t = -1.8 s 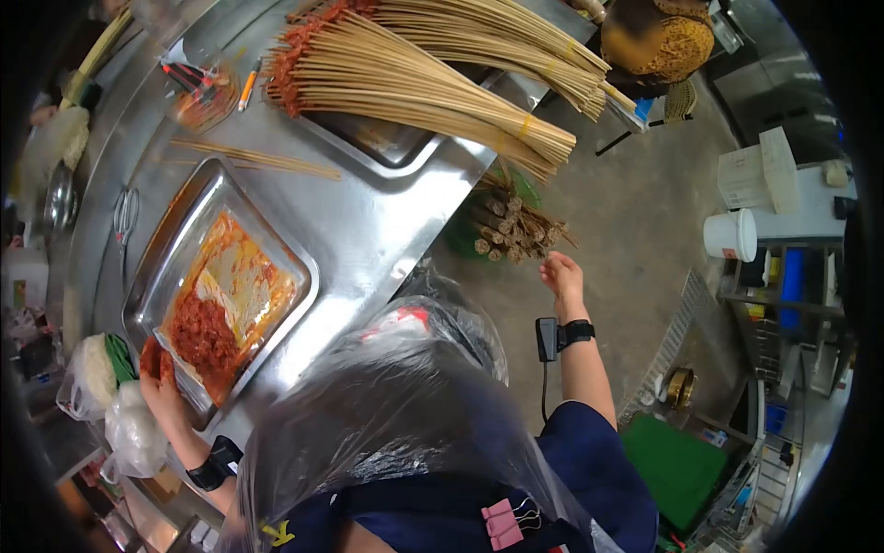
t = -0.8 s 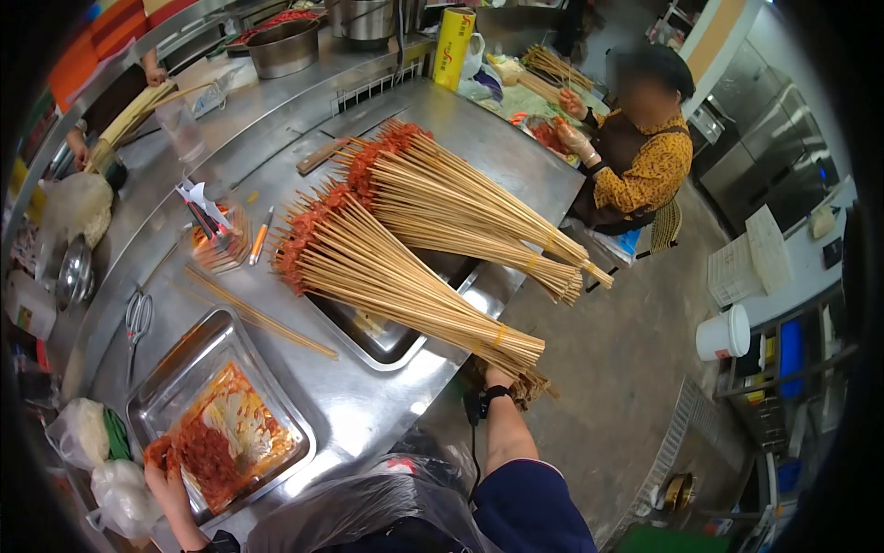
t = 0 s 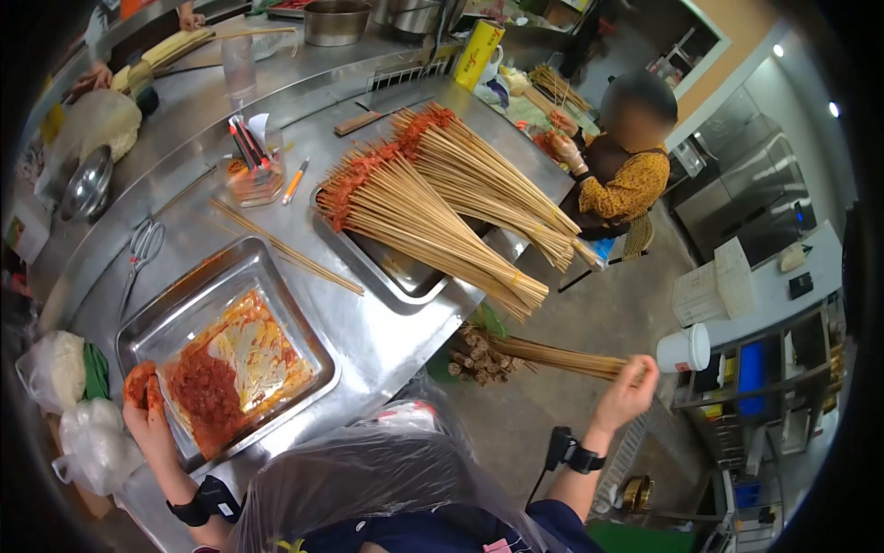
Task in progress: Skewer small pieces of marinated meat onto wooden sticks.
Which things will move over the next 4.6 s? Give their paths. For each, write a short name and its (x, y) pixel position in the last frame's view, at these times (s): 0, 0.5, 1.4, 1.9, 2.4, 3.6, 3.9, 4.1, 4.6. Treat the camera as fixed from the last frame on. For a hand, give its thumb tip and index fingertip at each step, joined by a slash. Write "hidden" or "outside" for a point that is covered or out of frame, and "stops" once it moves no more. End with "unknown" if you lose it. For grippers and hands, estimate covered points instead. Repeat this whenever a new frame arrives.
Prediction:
bundle of wooden skewers: (569, 361) (635, 409) (442, 295) (419, 310) (397, 319) (495, 288) (466, 329) (477, 329) (536, 304)
left hand: (151, 383)/(147, 368) (140, 394)/(137, 375) (135, 404)/(129, 386) (138, 399)/(134, 381) (137, 410)/(131, 391) (138, 412)/(132, 395) (141, 414)/(138, 398) (142, 413)/(138, 395) (150, 427)/(147, 408)
right hand: (632, 360)/(637, 358) (788, 392)/(765, 391) (593, 138)/(536, 171) (521, 159)/(501, 185) (429, 172)/(441, 199) (579, 234)/(576, 229) (522, 331)/(516, 320) (543, 362)/(545, 344) (493, 309)/(510, 270)

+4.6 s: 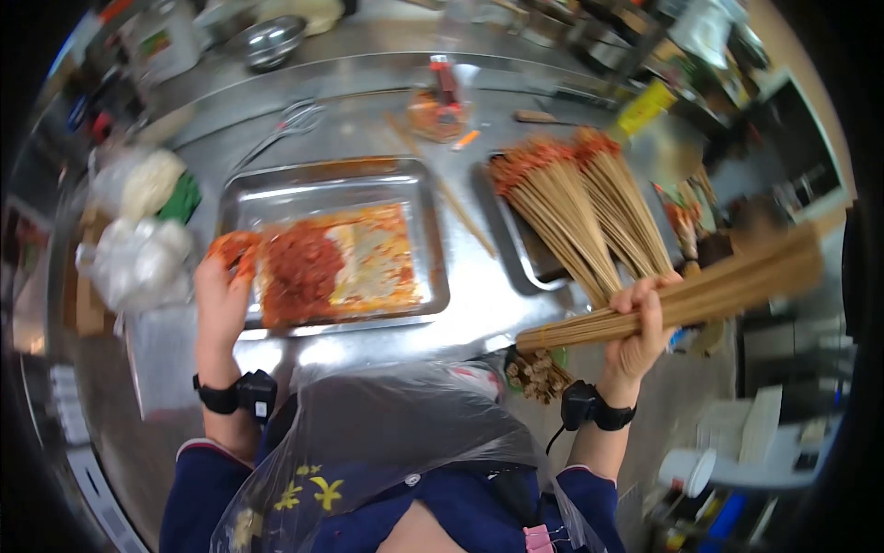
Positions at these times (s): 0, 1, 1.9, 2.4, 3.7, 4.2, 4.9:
bundle of wooden skewers: (670, 306) (516, 306) (387, 299) (371, 300) (371, 298) (371, 295) (372, 288)
small piece of marinated meat: hidden hidden (284, 247) (284, 243) (294, 255) (298, 248) (320, 261)
left hand: (245, 261)/(253, 241) (291, 291)/(289, 288) (287, 244)/(303, 250) (282, 240)/(296, 246) (296, 251)/(298, 244) (287, 246)/(303, 247) (309, 259)/(325, 260)
right hand: (643, 295)/(660, 274) (523, 291)/(497, 296) (373, 308)/(367, 292) (360, 319)/(352, 302) (357, 314)/(348, 293) (356, 309)/(349, 294) (362, 302)/(354, 284)

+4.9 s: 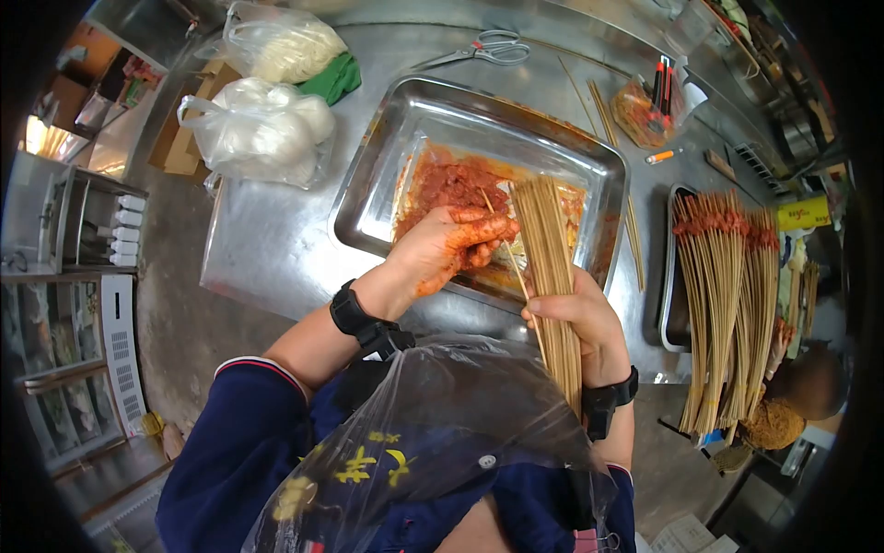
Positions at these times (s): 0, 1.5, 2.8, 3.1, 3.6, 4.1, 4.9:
bundle of wooden skewers: (551, 290) (558, 290) (551, 295) (547, 295) (548, 293) (550, 287) (588, 284)
small piece of marinated meat: hidden (490, 188) (464, 195) (461, 183) (478, 211) (493, 230) (518, 237)
left hand: (494, 221)/(508, 228) (491, 186)/(499, 200) (461, 191)/(469, 208) (459, 180)/(476, 200) (471, 203)/(484, 212) (477, 206)/(493, 220) (513, 222)/(511, 234)
right hand: (537, 303)/(530, 272) (547, 317)/(531, 280) (535, 311)/(528, 282) (531, 312)/(524, 291) (529, 313)/(521, 282) (530, 305)/(523, 272) (597, 311)/(558, 271)

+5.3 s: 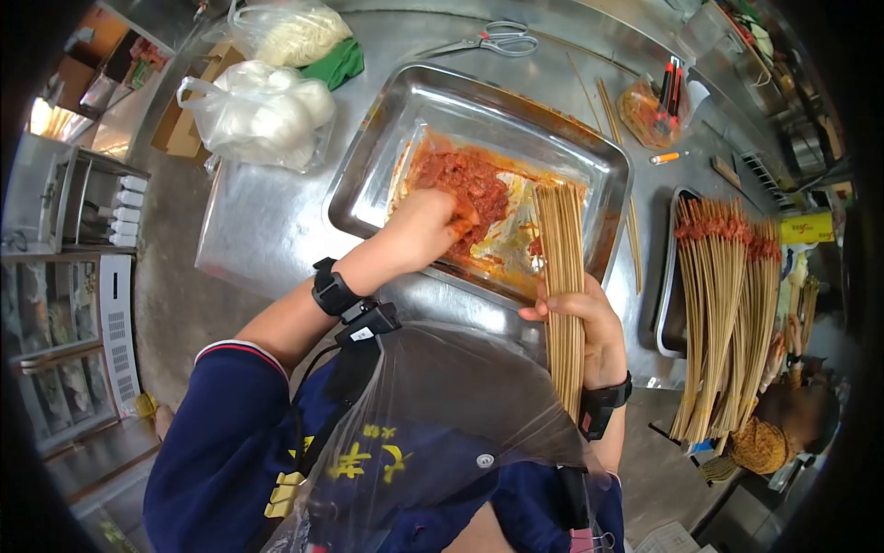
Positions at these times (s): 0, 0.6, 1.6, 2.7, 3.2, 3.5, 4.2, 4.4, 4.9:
bundle of wooden skewers: (564, 293) (559, 294) (533, 294) (537, 292) (533, 291) (533, 292) (535, 295) (535, 294) (563, 292)
small piece of marinated meat: hidden (447, 217) (471, 197) (486, 230) (484, 230) (484, 231) (488, 237) (494, 244) (518, 239)
left hand: (460, 224)/(458, 219) (461, 219)/(458, 217) (463, 191)/(475, 195) (459, 186)/(466, 197) (460, 187)/(476, 192) (465, 182)/(481, 190) (481, 224)/(488, 226) (486, 235)/(491, 240) (499, 225)/(495, 232)
right hand: (556, 301)/(543, 269) (544, 308)/(532, 270) (515, 316)/(506, 281) (520, 316)/(508, 271) (517, 313)/(508, 278) (516, 314)/(506, 280) (516, 316)/(508, 282) (518, 315)/(509, 282) (560, 317)/(534, 275)

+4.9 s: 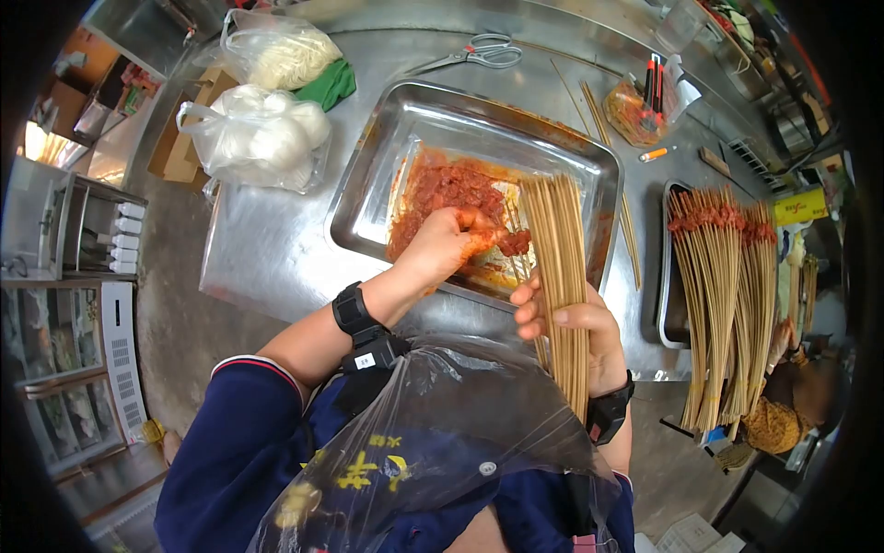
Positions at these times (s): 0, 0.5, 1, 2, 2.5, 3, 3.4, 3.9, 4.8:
bundle of wooden skewers: (564, 290) (563, 299) (565, 302) (538, 298) (537, 297) (542, 298) (550, 296) (557, 294) (537, 297)
small piece of marinated meat: hidden hidden hidden (460, 200) (479, 229) (490, 253) (502, 251) hidden hidden
left hand: (497, 232)/(494, 240) (442, 237)/(449, 229) (460, 257)/(465, 251) (455, 195)/(467, 197) (474, 222)/(483, 228) (489, 246)/(491, 255) (497, 241)/(494, 251) (436, 217)/(427, 210) (462, 198)/(477, 209)
right hand: (562, 314)/(534, 277) (559, 305)/(538, 273) (558, 310)/(541, 280) (519, 323)/(509, 287) (520, 319)/(513, 288) (523, 320)/(518, 289) (539, 319)/(526, 280) (550, 308)/(531, 273) (518, 318)/(511, 290)

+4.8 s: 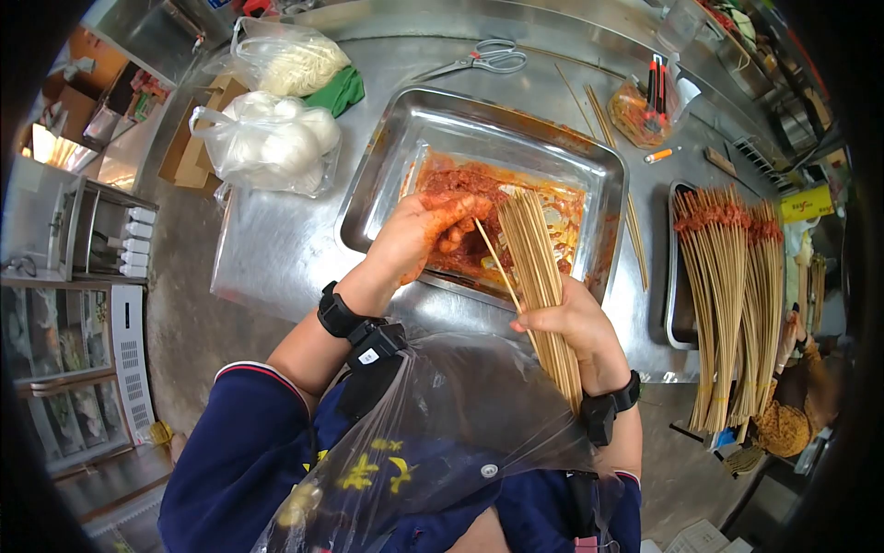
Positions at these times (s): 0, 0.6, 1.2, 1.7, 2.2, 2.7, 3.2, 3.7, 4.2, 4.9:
bundle of wooden skewers: (543, 296) (550, 295) (568, 292) (570, 298) (549, 292) (540, 294) (538, 294) (541, 291) (566, 294) (565, 298)
small piece of marinated meat: (481, 207) (501, 248) (526, 247) hidden hidden hidden hidden hidden hidden hidden
small piece of marinated meat: hidden hidden hidden hidden (463, 202) (469, 199) (479, 209) (496, 239) (521, 247) hidden
left hand: (468, 198)/(483, 210) (495, 240)/(503, 248) (485, 215)/(486, 217) (450, 223)/(449, 217) (463, 206)/(466, 214) (465, 193)/(475, 205) (472, 202)/(481, 211) (494, 233)/(499, 244) (509, 243)/(509, 256) (466, 244)/(469, 238)
right hand: (524, 316)/(517, 289) (533, 311)/(527, 284) (560, 308)/(541, 273) (561, 312)/(548, 280) (541, 309)/(527, 281) (527, 316)/(512, 284) (523, 317)/(512, 286) (526, 314)/(517, 285) (558, 312)/(538, 275) (554, 308)/(545, 281)

